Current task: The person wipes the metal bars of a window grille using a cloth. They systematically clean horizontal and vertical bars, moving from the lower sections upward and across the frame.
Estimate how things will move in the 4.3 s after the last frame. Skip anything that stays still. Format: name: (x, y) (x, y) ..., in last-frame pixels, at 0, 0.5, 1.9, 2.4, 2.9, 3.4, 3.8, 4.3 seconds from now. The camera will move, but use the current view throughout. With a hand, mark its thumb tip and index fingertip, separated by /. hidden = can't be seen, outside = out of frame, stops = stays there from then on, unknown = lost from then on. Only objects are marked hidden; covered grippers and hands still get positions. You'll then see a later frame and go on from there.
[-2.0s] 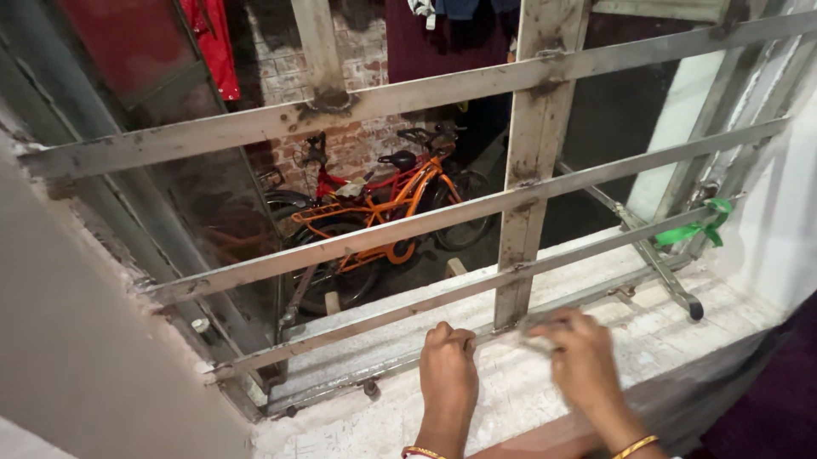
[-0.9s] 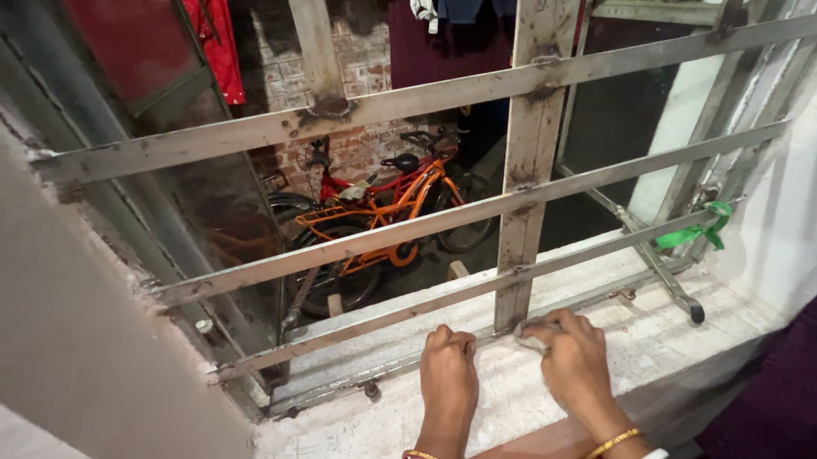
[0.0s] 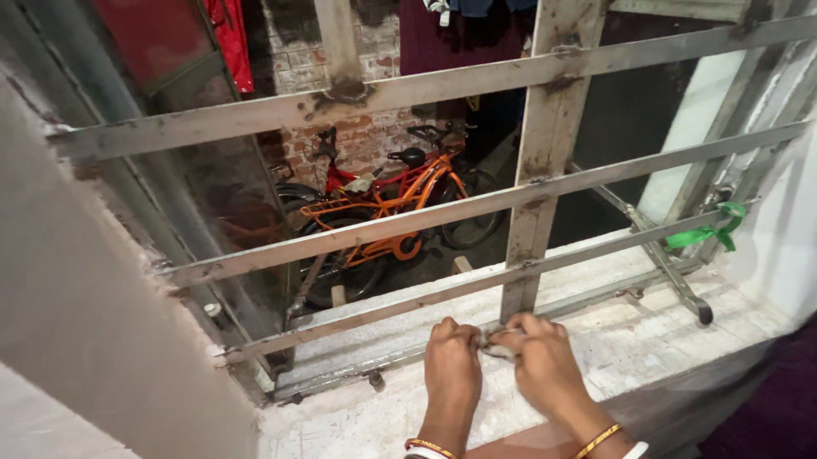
crumpled grey cloth: (499, 343) (508, 324) (543, 326) (543, 334) (541, 339) (522, 338) (517, 343) (512, 341)
left hand: (473, 340)/(477, 335) (474, 342)/(477, 337) (475, 343)/(477, 337) (477, 344)/(478, 339) (491, 351)/(493, 340) (450, 200)/(443, 182) (462, 79)/(435, 64) (481, 81)/(440, 104)
right hand: (524, 356)/(495, 341) (535, 345)/(509, 319) (563, 343)/(537, 324) (566, 348)/(540, 328) (565, 352)/(536, 326) (549, 355)/(521, 330) (543, 359)/(512, 335) (540, 363)/(512, 338)

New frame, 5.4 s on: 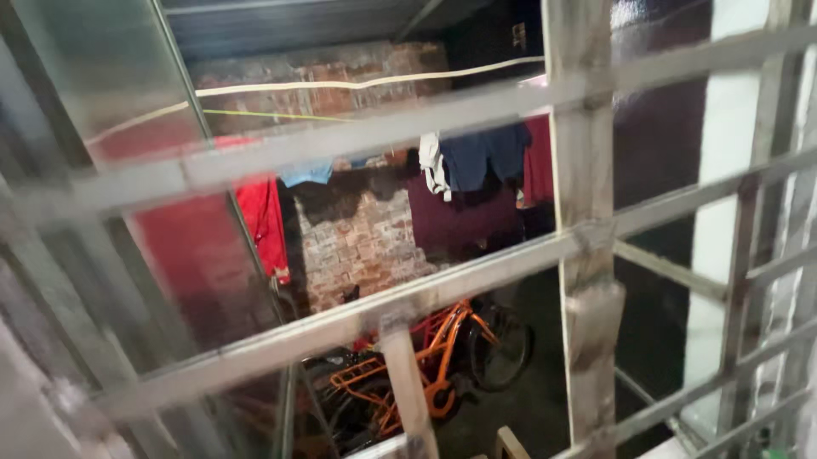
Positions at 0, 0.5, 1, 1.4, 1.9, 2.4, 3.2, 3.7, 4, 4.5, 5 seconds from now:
crumpled grey cloth: hidden (662, 391) (616, 174) (632, 90) (656, 45) outside outside outside outside outside outside
left hand: (555, 425)/(524, 427) (568, 410)/(541, 401) (579, 408)/(558, 383) (616, 354)/(607, 309) (613, 206)/(601, 127) (633, 178)/(638, 117) (680, 159)/(695, 99) (699, 151)/(670, 128) (677, 151)/(653, 152) (688, 155)/(661, 133) (625, 106)/(632, 65)

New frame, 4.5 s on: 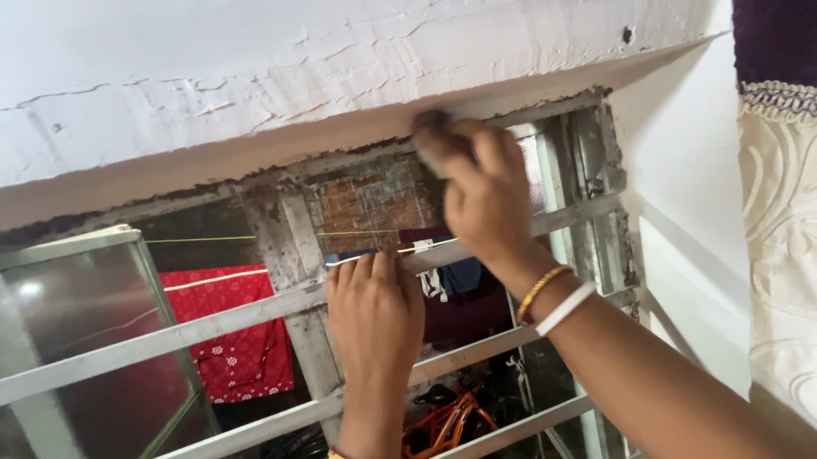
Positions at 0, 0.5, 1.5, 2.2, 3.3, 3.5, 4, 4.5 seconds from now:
crumpled grey cloth: (437, 140) (527, 119) (592, 106) (602, 122) (597, 144) (596, 84) (603, 86) (601, 129)
left hand: (401, 263)/(390, 248) (348, 235)/(345, 210) (307, 245)/(287, 178) (443, 266)/(414, 226) (460, 266)/(427, 220) (461, 263)/(431, 217) (464, 255)/(436, 213) (464, 254)/(437, 213)
right hand: (467, 170)/(439, 144) (540, 152)/(511, 119) (595, 136)/(590, 101) (611, 146)/(601, 124) (613, 172)/(604, 127) (607, 131)/(601, 75) (618, 121)/(610, 90) (622, 143)/(610, 115)

